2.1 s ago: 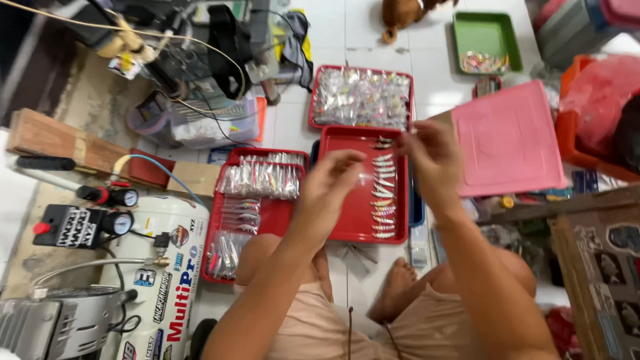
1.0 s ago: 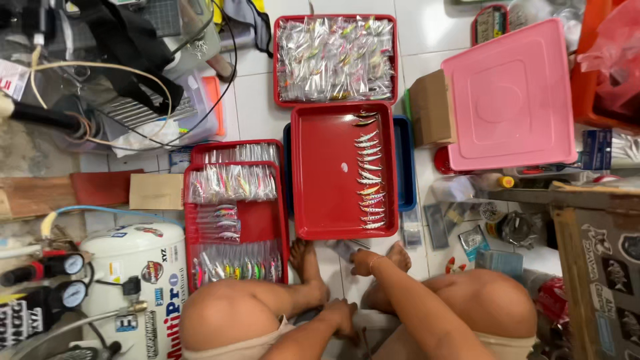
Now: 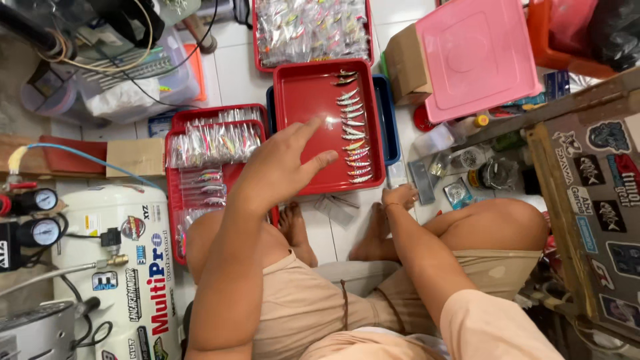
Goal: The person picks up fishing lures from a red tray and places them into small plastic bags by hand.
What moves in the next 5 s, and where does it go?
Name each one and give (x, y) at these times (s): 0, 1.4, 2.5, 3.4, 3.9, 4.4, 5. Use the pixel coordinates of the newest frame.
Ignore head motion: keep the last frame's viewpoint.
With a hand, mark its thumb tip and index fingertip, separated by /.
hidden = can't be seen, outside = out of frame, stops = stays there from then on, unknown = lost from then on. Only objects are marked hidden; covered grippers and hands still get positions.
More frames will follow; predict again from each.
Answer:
small clear plastic bag: hidden hidden (324, 175) (313, 176) (308, 177) (323, 213) (313, 147)
left hand: (330, 149)/(322, 113) (296, 151)/(286, 120) (311, 157)/(304, 127) (314, 147)/(303, 114) (306, 148)/(296, 116) (301, 154)/(292, 124) (329, 162)/(324, 147)
right hand: (386, 185)/(400, 184) (343, 218)/(348, 201) (321, 172)/(325, 167) (324, 179)/(327, 161) (319, 187)/(318, 181) (338, 209)/(337, 205) (331, 153)/(314, 143)

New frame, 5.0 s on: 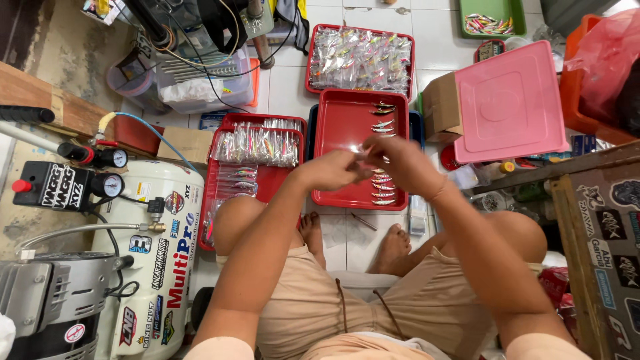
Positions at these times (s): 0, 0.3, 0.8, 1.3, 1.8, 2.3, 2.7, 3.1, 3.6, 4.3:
dark gold fishing lure: (383, 112) (383, 112) (383, 112) (383, 112) (383, 112) (383, 112) (383, 112) (391, 100) (409, 72) (443, 118)
small clear plastic bag: (361, 156) (390, 140) (382, 145) (383, 152) (389, 165) (394, 132) (379, 123) (366, 115) (350, 106) (392, 142)
left hand: (377, 168)/(370, 158) (396, 137)/(410, 137) (377, 142)/(393, 151) (383, 144)/(393, 166) (397, 160)/(391, 179) (378, 133)/(384, 130) (364, 123)/(377, 144) (350, 130)/(366, 148) (339, 115)/(345, 114) (381, 142)/(385, 138)
right hand: (375, 165)/(362, 153) (397, 138)/(394, 130) (384, 143)/(384, 133) (385, 148)/(387, 144) (387, 179)/(386, 169) (445, 93)/(430, 108) (379, 110)/(378, 104) (381, 112)/(382, 109) (408, 65)/(407, 59) (456, 105)/(452, 97)

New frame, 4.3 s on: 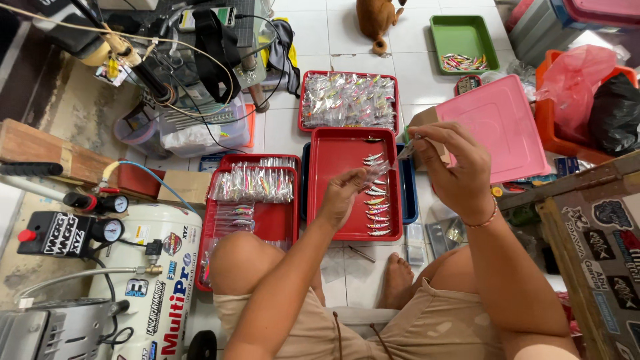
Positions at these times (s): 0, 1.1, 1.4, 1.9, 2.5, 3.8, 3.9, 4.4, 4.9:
dark gold fishing lure: (406, 150) (392, 167) (392, 167) (392, 172) (382, 178) (374, 177) (372, 173) (203, 156) (234, 229)
small clear plastic bag: (374, 173) (381, 178) (382, 178) (382, 184) (379, 179) (377, 173) (375, 167) (203, 147) (230, 227)
left hand: (363, 173)/(366, 169) (368, 178)/(372, 172) (368, 178)/(374, 172) (370, 180)/(385, 178) (363, 176)/(378, 175) (369, 182)/(375, 181) (366, 181)/(369, 179) (200, 168)/(198, 157) (236, 231)/(234, 232)
right hand: (418, 138)/(413, 131) (404, 156)/(401, 150) (403, 156)/(401, 150) (404, 158)/(403, 150) (389, 164)/(391, 156) (388, 171)/(386, 163) (387, 158)/(396, 143) (365, 176)/(363, 171) (335, 262)/(332, 251)

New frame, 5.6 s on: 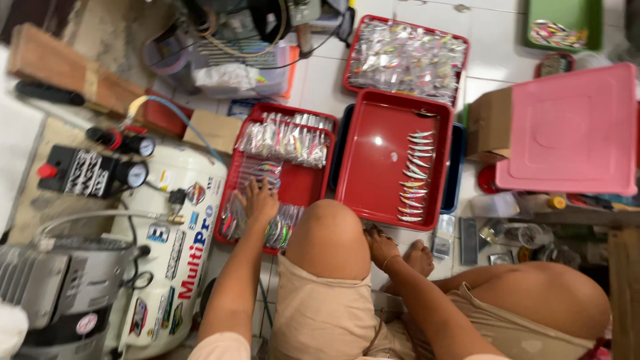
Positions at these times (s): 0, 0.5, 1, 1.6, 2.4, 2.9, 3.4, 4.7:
small clear plastic bag: hidden hidden (398, 197) (448, 196) (423, 197) (392, 147) (414, 175) (449, 196)
small clear plastic bag: hidden hidden hidden hidden (439, 181) (425, 199) (387, 248) hidden
left hand: (274, 191)/(265, 179) (277, 233)/(286, 209) (435, 196)/(430, 160) (446, 179)/(472, 176) (425, 166)/(436, 163) (395, 163)/(407, 146) (424, 160)/(419, 191) (441, 176)/(465, 187)
right hand: (371, 245)/(364, 232) (376, 250)/(373, 234) (423, 203)/(415, 197) (470, 177)/(478, 159) (455, 173)/(452, 167) (444, 188)/(433, 180) (387, 231)/(376, 228) (465, 191)/(459, 180)

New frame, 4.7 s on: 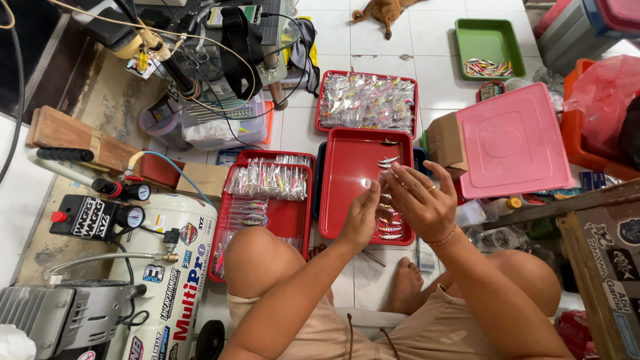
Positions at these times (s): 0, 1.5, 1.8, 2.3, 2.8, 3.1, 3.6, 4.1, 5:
dark gold fishing lure: (389, 142) (389, 142) (389, 142) (389, 142) (398, 139) (407, 136) (435, 127) (430, 168) (402, 189)
small clear plastic bag: (383, 192) (387, 197) (383, 177) (356, 164) (336, 166) (328, 205) (370, 170) (398, 210) (391, 201)
left hand: (376, 178)/(400, 186) (387, 185)/(393, 196) (376, 173)/(380, 179) (345, 173)/(357, 174) (326, 171)/(343, 183) (326, 201)/(354, 227) (355, 178)/(362, 173) (386, 194)/(407, 205) (380, 182)/(389, 203)
right hand: (390, 184)/(383, 175) (387, 195)/(385, 197) (385, 180)/(380, 179) (386, 135)/(388, 130) (387, 142)/(386, 139) (399, 111)/(398, 110) (449, 114)/(446, 111) (449, 159)/(448, 153) (409, 184)/(407, 178)

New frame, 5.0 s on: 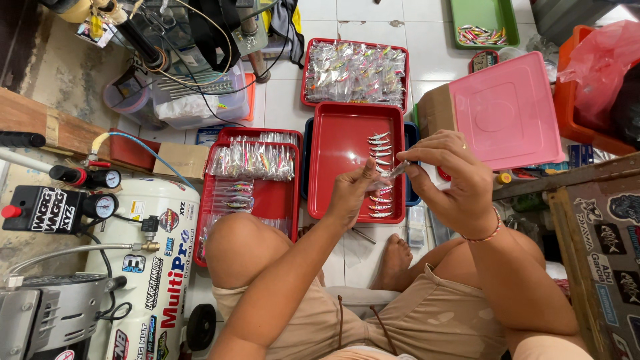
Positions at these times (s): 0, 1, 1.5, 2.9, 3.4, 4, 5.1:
dark gold fishing lure: (399, 169) (401, 175) (399, 175) (384, 184) (377, 205) (379, 172) (237, 212)
small clear plastic bag: (384, 179) (384, 182) (385, 182) (381, 186) (379, 199) (382, 149) (232, 208)
left hand: (372, 160)/(381, 181) (374, 162)/(383, 181) (375, 161)/(385, 181) (370, 158)/(396, 193) (380, 168)/(393, 206) (381, 165)/(381, 164) (228, 203)/(221, 205)
right hand: (407, 162)/(404, 156) (412, 170)/(407, 164) (410, 173)/(407, 165) (395, 172)/(395, 164) (391, 194)/(390, 193) (378, 142)/(380, 144) (352, 251)/(356, 244)

